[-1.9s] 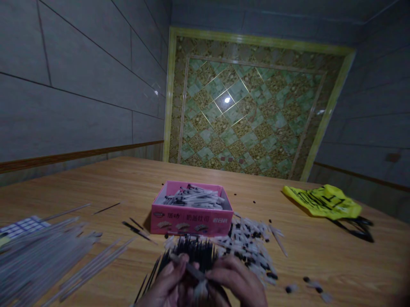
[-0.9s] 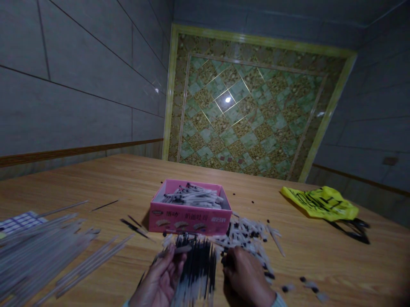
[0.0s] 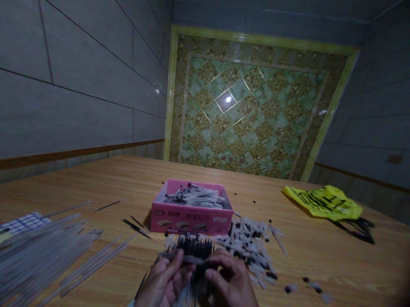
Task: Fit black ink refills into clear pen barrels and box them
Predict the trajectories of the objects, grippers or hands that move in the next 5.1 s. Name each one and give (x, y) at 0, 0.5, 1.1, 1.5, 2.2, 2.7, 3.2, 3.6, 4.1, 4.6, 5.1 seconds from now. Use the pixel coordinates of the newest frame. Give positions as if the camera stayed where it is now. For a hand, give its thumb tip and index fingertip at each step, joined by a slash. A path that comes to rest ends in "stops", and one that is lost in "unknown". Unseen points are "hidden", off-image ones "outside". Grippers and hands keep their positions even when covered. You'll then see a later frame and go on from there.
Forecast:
left hand: (190, 256)/(182, 254) (193, 261)/(184, 256) (191, 260)/(182, 254) (187, 258)/(181, 254) (190, 258)/(180, 254) (195, 260)/(184, 262) (194, 258)/(182, 260) (193, 257)/(182, 259) (192, 258)/(182, 259) (192, 259)/(183, 260) (181, 249)/(185, 249)
right hand: (207, 272)/(204, 271) (199, 284)/(198, 287) (204, 272)/(203, 272) (208, 267)/(206, 263) (209, 271)/(204, 261) (211, 268)/(212, 286) (210, 269)/(214, 289) (209, 271)/(210, 285) (207, 273)/(207, 285) (208, 270)/(214, 291) (227, 252)/(223, 258)

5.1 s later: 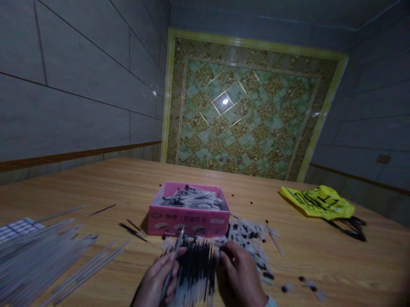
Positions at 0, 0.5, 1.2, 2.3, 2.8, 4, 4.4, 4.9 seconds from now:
clear pen barrel: (174, 260) (176, 262) (190, 265) (194, 279) (188, 264) (178, 266) (179, 265) (194, 269)
left hand: (178, 252)/(183, 252) (183, 255)/(189, 254) (192, 266)/(196, 262) (195, 274)/(196, 294) (188, 262)/(191, 274) (185, 259)/(181, 255) (185, 259)/(184, 257) (194, 269)/(196, 272)
right hand: (224, 254)/(221, 259) (230, 260)/(223, 263) (217, 258)/(219, 255) (217, 263)/(212, 270) (225, 258)/(221, 257) (228, 250)/(222, 249) (225, 250)/(219, 247) (220, 253)/(215, 251)

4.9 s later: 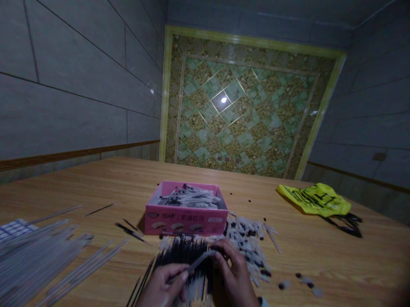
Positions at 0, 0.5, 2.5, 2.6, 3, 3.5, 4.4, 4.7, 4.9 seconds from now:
clear pen barrel: (190, 269) (191, 270) (183, 261) (183, 261) (191, 248) (202, 229) hidden hidden hidden
clear pen barrel: hidden hidden hidden hidden hidden hidden hidden (138, 226) (179, 241)
bunch of clear pen barrels: hidden (53, 261) hidden (70, 271) (92, 276) (91, 270) (101, 271) stops
right hand: (217, 252)/(212, 250) (218, 253)/(211, 251) (209, 255)/(206, 268) (208, 255)/(206, 266) unknown

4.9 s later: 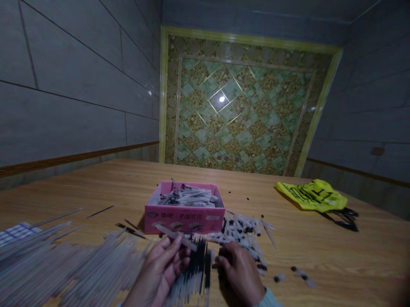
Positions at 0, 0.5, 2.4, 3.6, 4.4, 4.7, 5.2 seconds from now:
clear pen barrel: (176, 237) (174, 251) (168, 250) (168, 251) (172, 256) (172, 256) (174, 260)
left hand: (185, 241)/(181, 236) (184, 252)/(177, 251) (168, 251)/(168, 247) (170, 252)/(169, 249) (180, 251)/(176, 256) (182, 251)/(177, 257) (187, 258)/(182, 264)
right hand: (223, 258)/(222, 258) (218, 270)/(213, 266) (215, 270)/(213, 263) (221, 267)/(215, 271) (200, 265)/(200, 262) (199, 266)/(199, 267) (202, 261)/(202, 276)

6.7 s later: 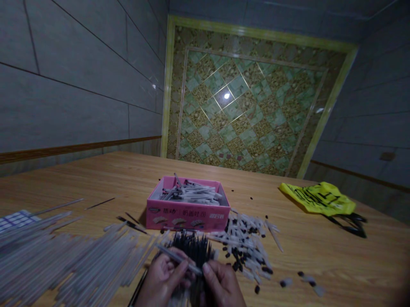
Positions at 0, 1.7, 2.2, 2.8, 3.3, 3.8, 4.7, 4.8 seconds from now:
clear pen barrel: (180, 260) (172, 252) (173, 254) (181, 258) (189, 266) (190, 269) (193, 264) (197, 238)
clear pen cap: hidden hidden hidden (211, 251) (212, 252) (209, 260) hidden hidden
left hand: (191, 258)/(186, 261) (179, 254)/(182, 253) (179, 252)/(185, 252) (186, 258)/(189, 250) (192, 266)/(196, 264) (190, 267)/(192, 286) (185, 264)/(189, 252) (177, 253)/(177, 232)
right hand: (204, 264)/(205, 288) (185, 232)/(184, 229) (225, 239)/(218, 234) (215, 254)/(215, 247) (215, 254)/(215, 250) (213, 260)/(207, 261) (208, 256)/(210, 263) (217, 236)/(216, 240)

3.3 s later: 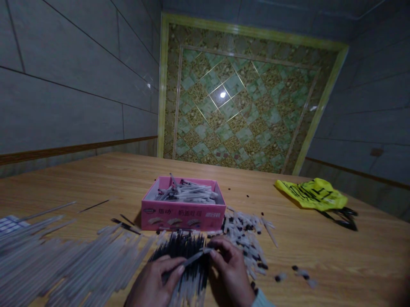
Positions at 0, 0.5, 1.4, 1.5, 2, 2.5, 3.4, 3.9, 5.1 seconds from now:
clear pen barrel: (184, 265) (185, 269) (188, 263) (192, 237) (200, 195) hidden hidden hidden hidden
clear pen barrel: hidden hidden hidden hidden hidden hidden (159, 241) (163, 249) (163, 251)
clear pen cap: (208, 251) (204, 259) hidden hidden hidden hidden hidden hidden hidden
left hand: (187, 266)/(191, 263) (185, 267)/(187, 285) (180, 263)/(185, 252) (171, 253)/(172, 232) (163, 251)/(167, 239) (135, 259)/(137, 263) (165, 242)/(161, 236) (167, 246)/(167, 243) (168, 249)/(165, 246)
right hand: (210, 252)/(210, 249) (208, 258)/(202, 260) (203, 254)/(205, 262) (212, 234)/(211, 239) (217, 195)/(218, 187) (250, 289)/(243, 287) (207, 270)/(205, 266) (212, 285)/(207, 290) (213, 300)/(208, 297)

